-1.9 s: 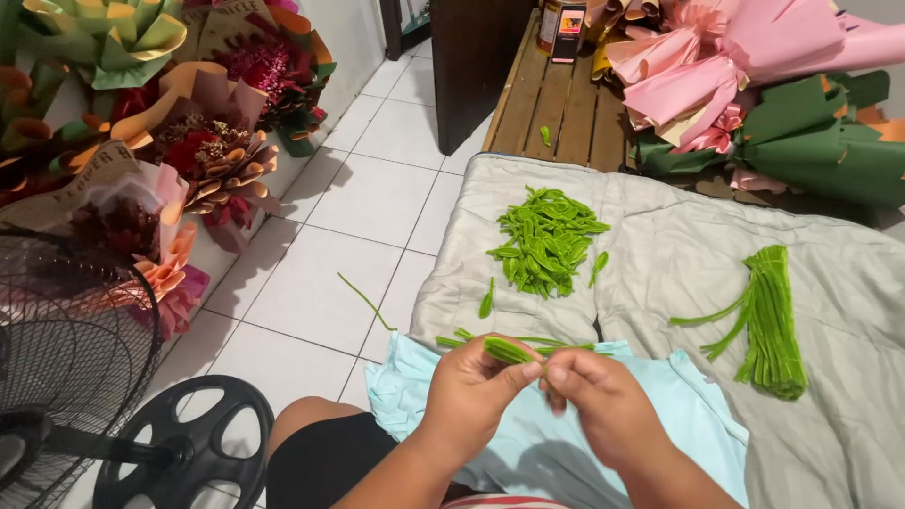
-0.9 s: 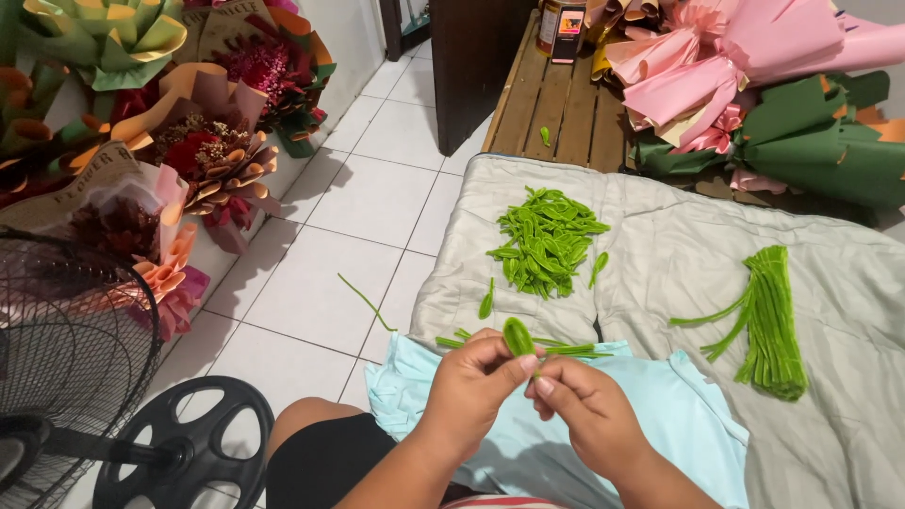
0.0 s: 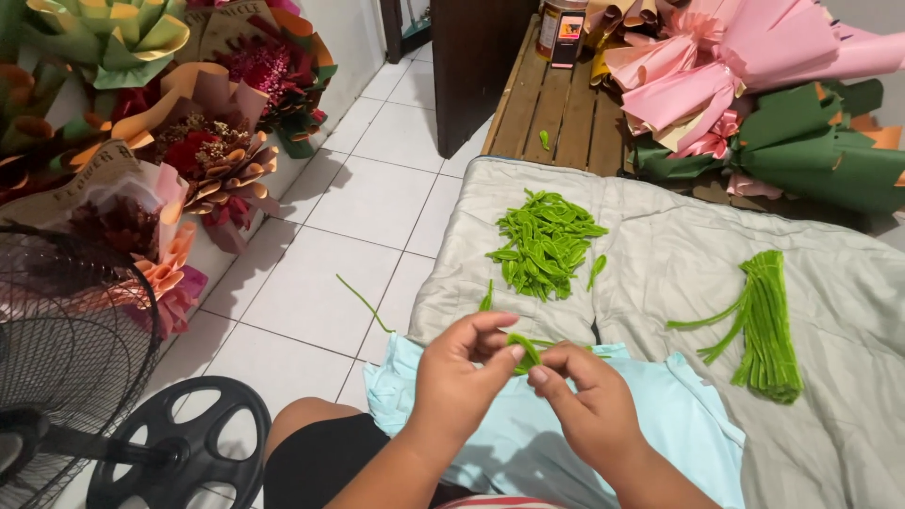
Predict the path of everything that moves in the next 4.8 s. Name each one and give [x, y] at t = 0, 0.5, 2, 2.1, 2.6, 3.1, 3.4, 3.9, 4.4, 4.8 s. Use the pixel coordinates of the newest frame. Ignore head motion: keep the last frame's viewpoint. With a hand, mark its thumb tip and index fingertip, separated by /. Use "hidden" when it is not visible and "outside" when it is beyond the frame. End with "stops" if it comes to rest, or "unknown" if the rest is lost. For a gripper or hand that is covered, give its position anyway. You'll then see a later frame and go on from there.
green pipe cleaner leaf: [523, 353] [527, 362] [536, 371] [534, 369] [529, 333] hidden hidden hidden hidden hidden
green pipe cleaner: hidden hidden hidden hidden hidden hidden hidden hidden [512, 347] [512, 326]
left hand: [516, 348]/[515, 321] [519, 342]/[526, 337] [530, 355]/[523, 363] [529, 354]/[524, 359] [490, 329]/[496, 312] [497, 424]/[499, 429] [506, 428]/[506, 432] [459, 439]/[447, 419] [419, 417]/[406, 405] [449, 387]/[434, 381]
right hand: [537, 372]/[535, 376] [537, 376]/[548, 394] [543, 370]/[547, 379] [540, 372]/[537, 378] [533, 354]/[527, 344] [525, 313]/[533, 317] [529, 351]/[539, 314] [538, 362]/[532, 342] [543, 369]/[533, 343] [560, 353]/[550, 344]

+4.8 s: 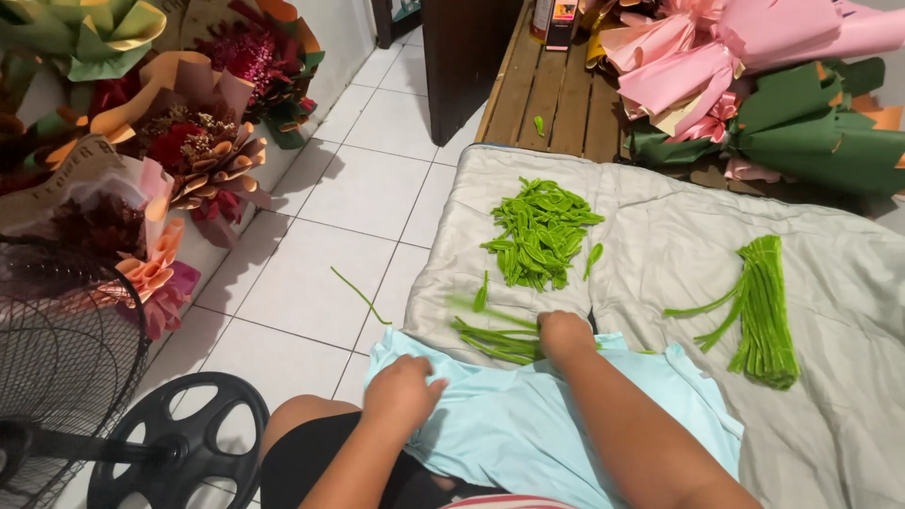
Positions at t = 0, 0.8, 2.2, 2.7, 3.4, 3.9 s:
green pipe cleaner: [506, 317] [466, 316] [477, 307] [473, 312] [507, 291] [481, 297]
left hand: [444, 381]/[428, 374] [474, 318]/[471, 331] [494, 306]/[513, 329] [486, 293]/[506, 296] [535, 349]/[528, 350] [530, 340]/[524, 349]
right hand: [555, 342]/[545, 334] [519, 321]/[518, 324] [515, 352]/[506, 357] [515, 364]/[508, 368] [537, 356]/[535, 366] [544, 373]/[545, 358]

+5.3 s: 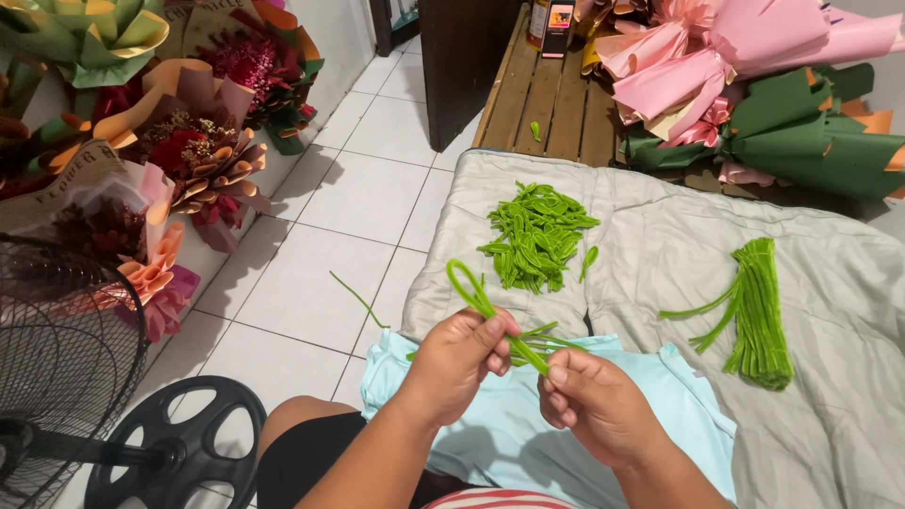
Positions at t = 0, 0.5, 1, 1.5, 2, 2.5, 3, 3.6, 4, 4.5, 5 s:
green pipe cleaner: [495, 315] [495, 337] [513, 351] [558, 326] [574, 328] [562, 334] [557, 327] [544, 337] [544, 337] [543, 348] [548, 352]
left hand: [502, 319]/[514, 331] [452, 294]/[462, 302] [455, 316]/[468, 298] [502, 330]/[503, 330] [461, 305]/[532, 324] [523, 336]/[523, 338] [532, 345]/[534, 347] [533, 352]/[530, 358] [532, 345]/[529, 355] [532, 350]/[529, 352] [543, 354]/[536, 360]
right hand: [551, 371]/[554, 387] [558, 383]/[564, 398] [576, 384]/[584, 397] [543, 345]/[544, 317] [547, 331]/[538, 324] [539, 344]/[540, 325] [554, 339]/[558, 348] [543, 346]/[549, 352] [547, 347]/[554, 342] [554, 358]/[565, 360] [566, 360]/[553, 346]

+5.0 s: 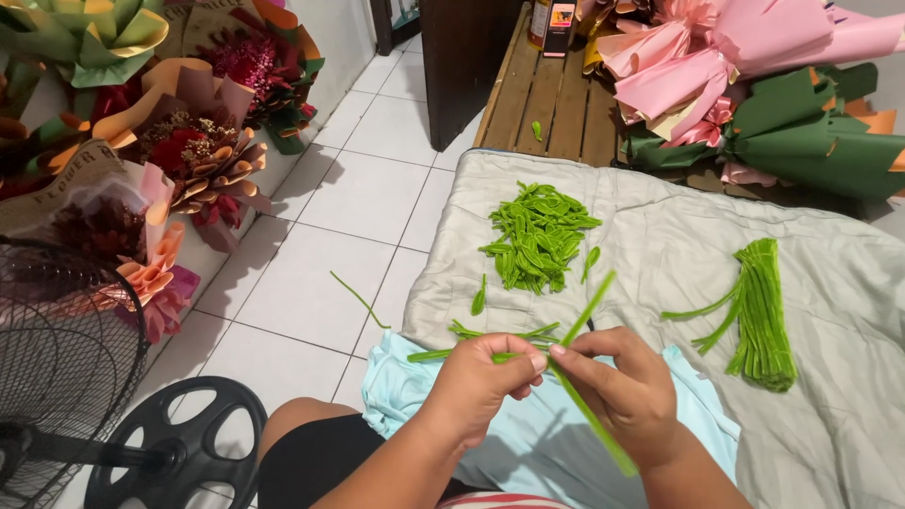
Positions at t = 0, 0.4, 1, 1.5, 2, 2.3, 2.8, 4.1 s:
green pipe cleaner: [550, 355] [554, 362] [549, 355] [560, 365] [564, 347] [571, 345] [548, 348] [499, 315]
left hand: [545, 357]/[538, 363] [546, 361]/[547, 363] [540, 354]/[534, 359] [546, 370]/[548, 368] [522, 343]/[521, 357] [538, 359]/[534, 368] [523, 376]/[511, 386] [515, 325]/[506, 336]
right hand: [568, 364]/[556, 349] [567, 371]/[561, 358] [577, 355]/[580, 337] [561, 371]/[565, 375] [569, 348]/[570, 360] [570, 336]/[576, 358] [550, 347]/[565, 361] [525, 349]/[521, 374]

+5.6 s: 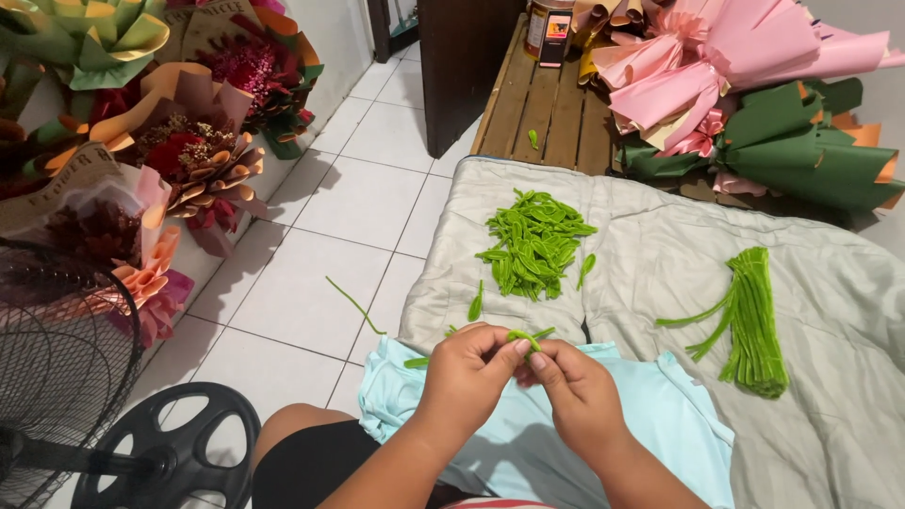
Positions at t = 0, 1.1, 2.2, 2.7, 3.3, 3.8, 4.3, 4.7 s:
green pipe cleaner: [523, 342] [525, 352] [520, 364] [529, 352] [532, 353] [543, 364] [541, 361] [545, 369]
left hand: [523, 345]/[518, 364] [524, 351]/[519, 359] [535, 371]/[532, 370] [531, 347]/[531, 354] [537, 354]/[537, 363] [546, 373]/[544, 379] [546, 373]/[544, 377] [544, 379]/[540, 384]
right hand: [536, 358]/[520, 363] [541, 367]/[541, 345] [545, 371]/[540, 362] [552, 375]/[585, 342] [560, 354]/[552, 340] [557, 368]/[564, 372] [565, 370]/[557, 358] [557, 371]/[557, 376]

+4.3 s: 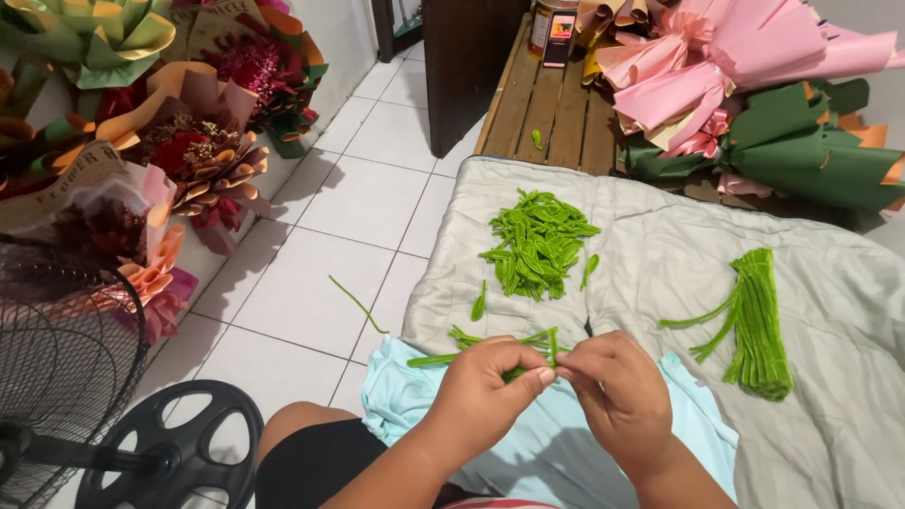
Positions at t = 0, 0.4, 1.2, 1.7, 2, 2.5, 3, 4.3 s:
left hand: [549, 373]/[548, 376] [548, 378]/[544, 383] [548, 374]/[544, 385] [538, 366]/[538, 360] [528, 354]/[524, 370] [537, 357]/[534, 368] [547, 371]/[546, 375] [554, 378]/[550, 377]
right hand: [568, 369]/[561, 358] [561, 370]/[561, 375] [565, 382]/[557, 376] [563, 356]/[572, 364] [557, 362]/[569, 367] [576, 377]/[566, 374] [561, 369]/[572, 374] [578, 394]/[578, 368]

